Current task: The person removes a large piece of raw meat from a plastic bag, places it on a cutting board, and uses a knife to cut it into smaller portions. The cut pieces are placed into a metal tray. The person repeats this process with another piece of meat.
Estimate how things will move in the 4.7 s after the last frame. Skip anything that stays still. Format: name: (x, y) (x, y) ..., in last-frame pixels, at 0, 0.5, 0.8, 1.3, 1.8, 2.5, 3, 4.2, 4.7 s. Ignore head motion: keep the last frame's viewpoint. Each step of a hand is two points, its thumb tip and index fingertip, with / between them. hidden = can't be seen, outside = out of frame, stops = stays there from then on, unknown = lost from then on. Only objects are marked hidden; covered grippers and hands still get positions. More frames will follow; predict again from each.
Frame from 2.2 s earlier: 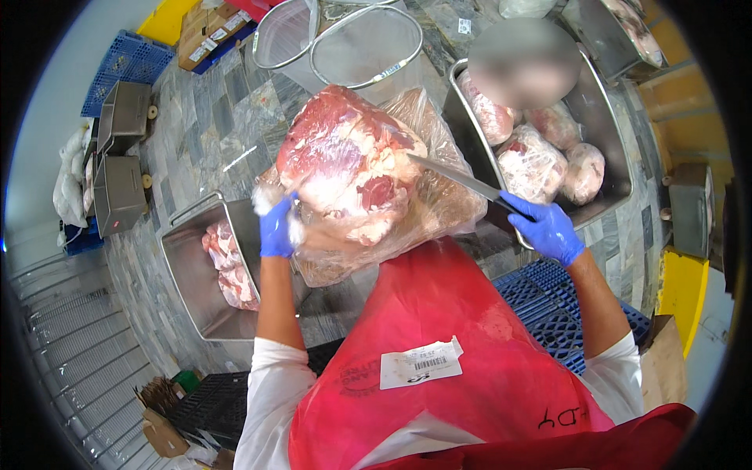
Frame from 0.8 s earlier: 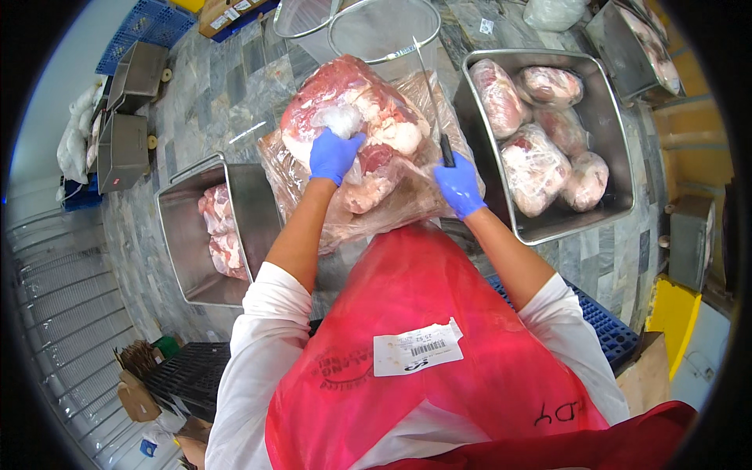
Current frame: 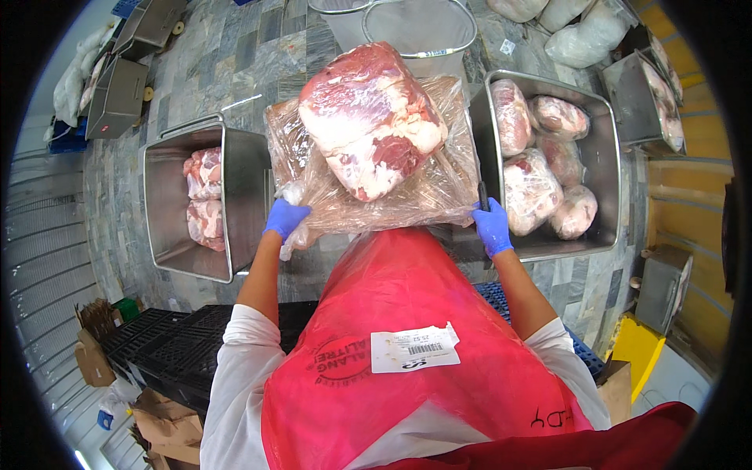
large raw pork leg, red with white fat: (371, 120) (371, 120) (371, 120) (392, 124) (403, 141) (204, 173) (199, 204) stops
black-handled butcher knife: (478, 170) (460, 142) (461, 121) stops
crumpled clear plastic bag: (291, 206) (286, 191) (311, 187) (348, 186) (364, 214) (227, 244) (221, 240) (451, 4) hidden
left hand: (309, 209)/(299, 201) (292, 175)/(292, 166) (298, 164)/(305, 160) (343, 163)/(345, 157) (351, 187)/(367, 182) (203, 241)/(211, 230) (205, 231)/(205, 226) (444, 99)/(440, 97) (499, 164)/(488, 159)
right hand: (474, 209)/(476, 207) (464, 171)/(475, 161) (442, 119)/(450, 108) (426, 77)/(415, 90) (425, 89)/(418, 100) (216, 134)/(221, 150) (464, 160)/(472, 156) (541, 226)/(535, 228) (548, 199)/(547, 203)

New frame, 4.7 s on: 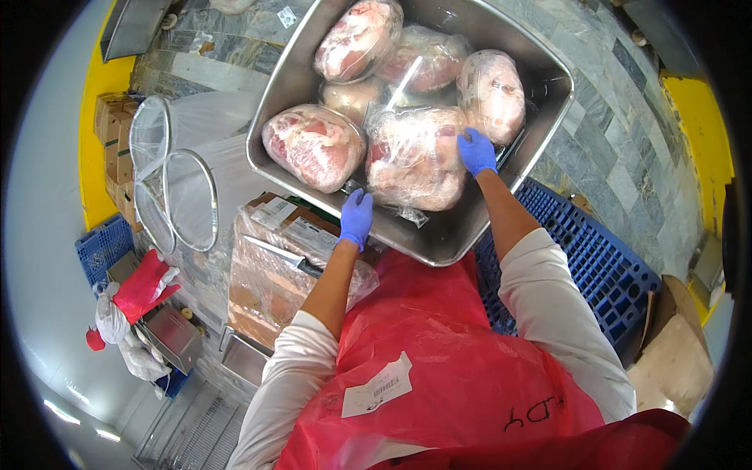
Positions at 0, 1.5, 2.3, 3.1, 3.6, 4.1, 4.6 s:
large raw pork leg with pale skin: (416, 157) (424, 169) (417, 182) (289, 316) (275, 322) (273, 324) (271, 330)
clear plastic bag with label: (416, 157) (424, 169) (417, 182) (286, 316) (270, 321) (269, 323) (268, 331)
left hand: (367, 194)/(361, 190) (375, 178)/(397, 180) (350, 199)/(372, 207) (249, 339)/(256, 329) (276, 350)/(252, 358) (288, 351)/(260, 357) (299, 347)/(268, 354)
right hand: (458, 136)/(465, 132) (437, 105)/(435, 120) (477, 109)/(462, 119) (278, 311)/(290, 280) (263, 311)/(253, 297) (248, 307)/(245, 304) (248, 325)/(240, 322)

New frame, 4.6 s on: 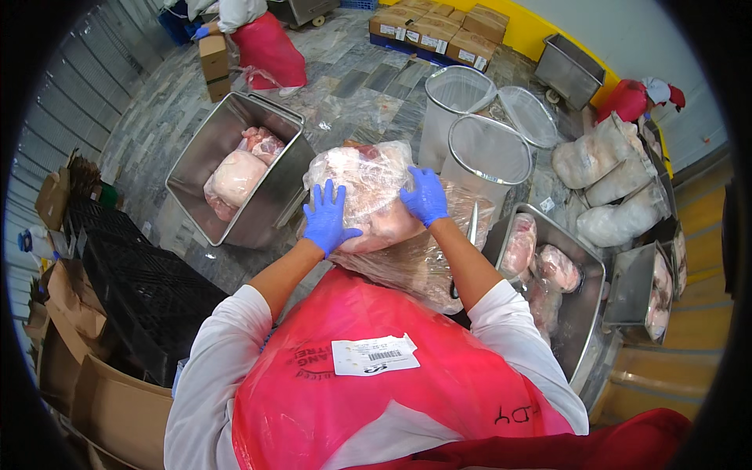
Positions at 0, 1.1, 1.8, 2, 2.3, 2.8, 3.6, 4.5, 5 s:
large raw pork leg with pale skin: (364, 195) (369, 197) (375, 194) (375, 195) (372, 197) (376, 195) (386, 201) (374, 209) (382, 212)
clear plastic bag with label: (364, 190) (375, 191) (387, 195) (381, 191) (379, 199) (383, 203) (387, 213) (372, 218) (384, 217)
left hand: (360, 233)/(343, 187) (361, 219)/(371, 197) (374, 205)/(374, 202) (389, 221)/(384, 197) (386, 240)/(381, 237) (364, 241)/(358, 235) (372, 250)/(377, 251) (288, 212)/(296, 210) (341, 259)/(336, 260)
right hand: (409, 182)/(413, 172) (462, 225)/(470, 227) (446, 226)/(443, 228) (428, 209)/(428, 212) (407, 236)/(412, 237) (446, 207)/(446, 204) (417, 269)/(415, 256) (447, 203)/(444, 205) (443, 245)/(440, 250)

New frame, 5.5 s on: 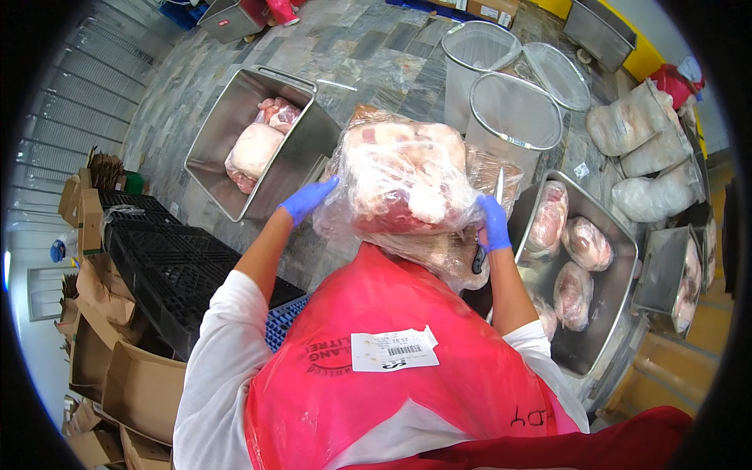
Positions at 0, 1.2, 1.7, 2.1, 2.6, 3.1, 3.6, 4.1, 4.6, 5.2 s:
large raw pork leg with pale skin: (403, 176) (402, 175) (404, 179) (411, 180) (419, 201) (406, 186) (393, 180) (392, 178) (394, 181) (398, 184)
clear plastic bag with label: (397, 184) (398, 181) (403, 189) (411, 187) (419, 186) (372, 163) (364, 197) (372, 175) (359, 180) (398, 199)
left hand: (336, 178)/(340, 190) (354, 220)/(351, 222) (362, 241)/(363, 233) (368, 232)/(367, 242) (423, 142)/(424, 139) (297, 117)/(305, 114) (281, 223)/(281, 223) (367, 124)/(365, 121) (266, 141)/(275, 143) (337, 191)/(349, 202)
right hand: (482, 193)/(474, 191) (439, 200)/(452, 195) (444, 253)/(452, 244) (436, 245)/(434, 249) (440, 147)/(441, 149) (422, 204)/(435, 173) (403, 167)/(405, 164) (368, 164)/(363, 137) (431, 236)/(432, 228) (467, 237)/(484, 233)

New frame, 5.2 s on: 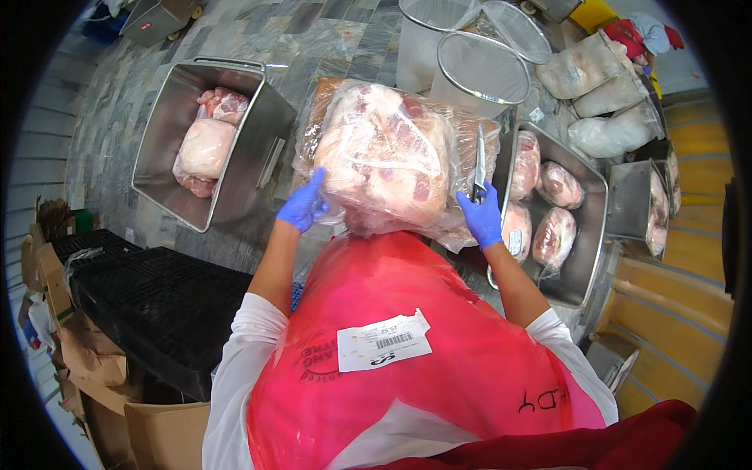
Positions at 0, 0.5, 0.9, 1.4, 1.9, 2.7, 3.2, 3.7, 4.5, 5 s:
large raw pork leg with pale skin: (385, 155) (385, 155) (385, 155) (384, 154) (407, 144) (398, 126) (396, 123) (395, 125) (393, 131) (401, 122)
clear plastic bag with label: (382, 170) (381, 177) (383, 177) (383, 183) (386, 179) (378, 158) (331, 177) (337, 174) (367, 150) (381, 160)
left hand: (315, 173)/(328, 182) (310, 214)/(304, 205) (338, 208)/(344, 203) (342, 209)/(347, 205) (343, 137)/(349, 139) (332, 167)/(350, 165) (239, 200)/(242, 196) (254, 193)/(255, 192) (356, 146)/(362, 147) (367, 159)/(362, 162)
right hand: (460, 198)/(473, 190) (458, 234)/(459, 233) (461, 203)/(457, 202) (435, 209)/(427, 209) (444, 203)/(444, 211) (332, 184)/(349, 183) (403, 122)/(404, 109) (401, 111)/(405, 102) (355, 177)/(356, 171) (431, 108)/(442, 87)

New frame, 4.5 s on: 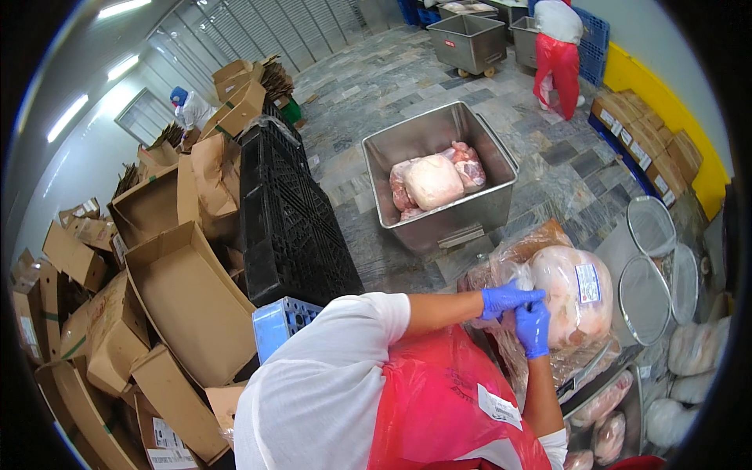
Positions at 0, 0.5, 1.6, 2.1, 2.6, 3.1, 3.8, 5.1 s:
large raw pork leg with pale skin: (569, 296) (571, 295) (528, 298) (577, 306) (576, 316) (569, 311) stops
clear plastic bag with label: (543, 294) (536, 309) (503, 299) (536, 287) (527, 270) (502, 276) (522, 299) (505, 327)
left hand: (543, 285)/(543, 289) (531, 300)/(524, 299) (491, 277)/(495, 280) (528, 234)/(532, 243) (447, 181)/(456, 184) (405, 205)/(413, 203) (510, 247)/(515, 243) (514, 306)/(518, 304)
right hand: (519, 304)/(523, 301) (594, 302)/(611, 292) (551, 338)/(547, 341) (595, 331)/(594, 320) (606, 357)/(604, 353) (598, 299)/(598, 293) (522, 383)/(523, 387) (501, 401)/(513, 397)

